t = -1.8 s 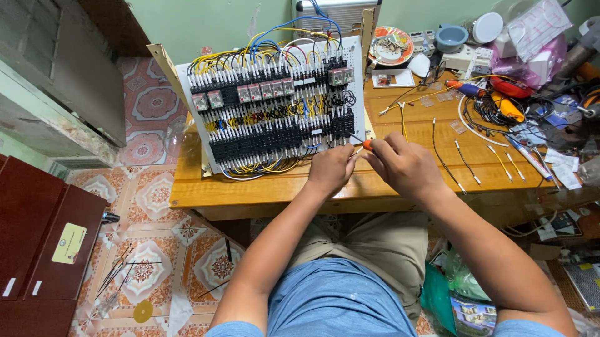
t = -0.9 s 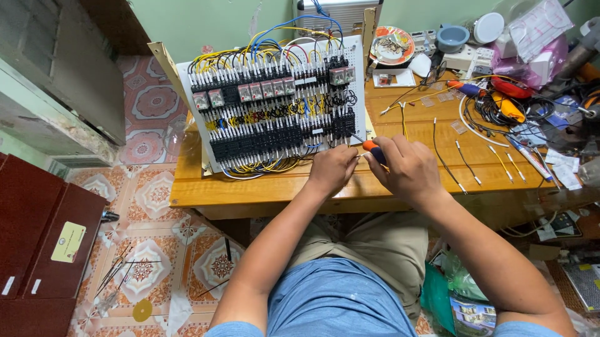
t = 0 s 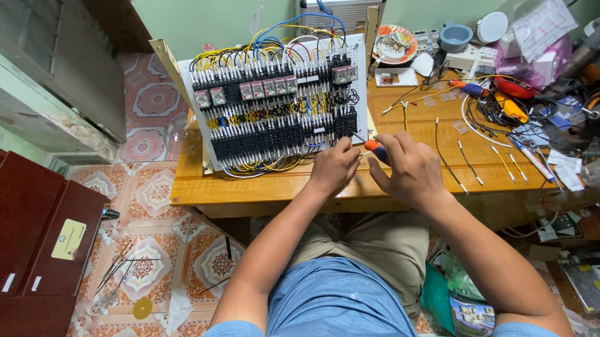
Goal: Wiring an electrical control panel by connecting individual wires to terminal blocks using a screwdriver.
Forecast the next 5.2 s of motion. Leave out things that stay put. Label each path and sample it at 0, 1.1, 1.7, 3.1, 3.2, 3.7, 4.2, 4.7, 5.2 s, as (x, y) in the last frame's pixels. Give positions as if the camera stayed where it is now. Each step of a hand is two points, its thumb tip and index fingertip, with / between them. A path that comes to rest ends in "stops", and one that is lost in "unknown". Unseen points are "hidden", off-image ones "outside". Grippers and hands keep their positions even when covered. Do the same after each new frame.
short yellow wire with white ends: (361, 154) (359, 157) (358, 157) (357, 153) (356, 153) (356, 153) (357, 152) (351, 150) (350, 148)
left hand: (360, 158)/(355, 159) (359, 157)/(352, 161) (358, 156)/(352, 161) (352, 156)/(353, 161) (352, 156)/(353, 161) (351, 157)/(352, 160) (356, 159)/(355, 163) (369, 166)/(364, 170) (364, 165)/(362, 168)
right hand: (373, 157)/(377, 138) (370, 155)/(375, 132) (371, 152)/(371, 132) (370, 150)/(365, 139) (369, 152)/(362, 141) (365, 150)/(363, 136) (373, 157)/(363, 145) (365, 156)/(361, 136) (361, 153)/(366, 131)

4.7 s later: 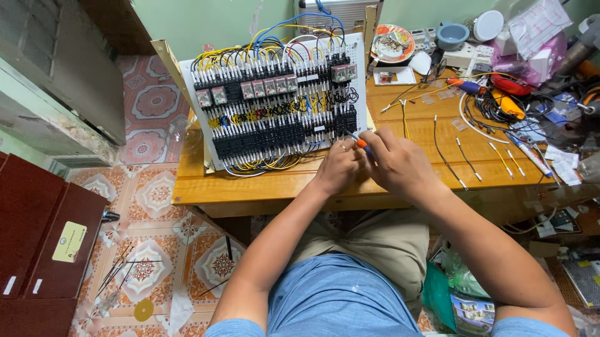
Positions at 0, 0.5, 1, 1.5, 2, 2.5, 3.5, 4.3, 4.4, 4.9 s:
orange and blue screwdriver: (362, 144) (365, 143) (363, 143) (363, 144) (362, 141) (362, 147) (386, 149) (400, 145) (401, 144) (391, 146)
short yellow wire with white ends: (351, 148) (350, 147) (349, 146) (350, 145) (350, 146) (352, 146) (363, 144) (366, 143) (367, 143) (366, 151)
left hand: (368, 164)/(364, 168) (364, 163)/(362, 166) (361, 163)/(361, 163) (362, 161)/(358, 162) (363, 163)/(359, 165) (364, 162)/(362, 161) (359, 149)/(362, 152) (362, 147)/(358, 146) (363, 148)/(359, 147) (365, 153)/(361, 151)
right hand: (365, 153)/(361, 134) (361, 150)/(366, 128) (363, 153)/(368, 135) (362, 152)/(369, 138) (361, 150)/(370, 137) (364, 153)/(370, 146) (364, 145)/(366, 145) (375, 142)/(379, 139) (376, 142)/(379, 139) (369, 149)/(374, 142)

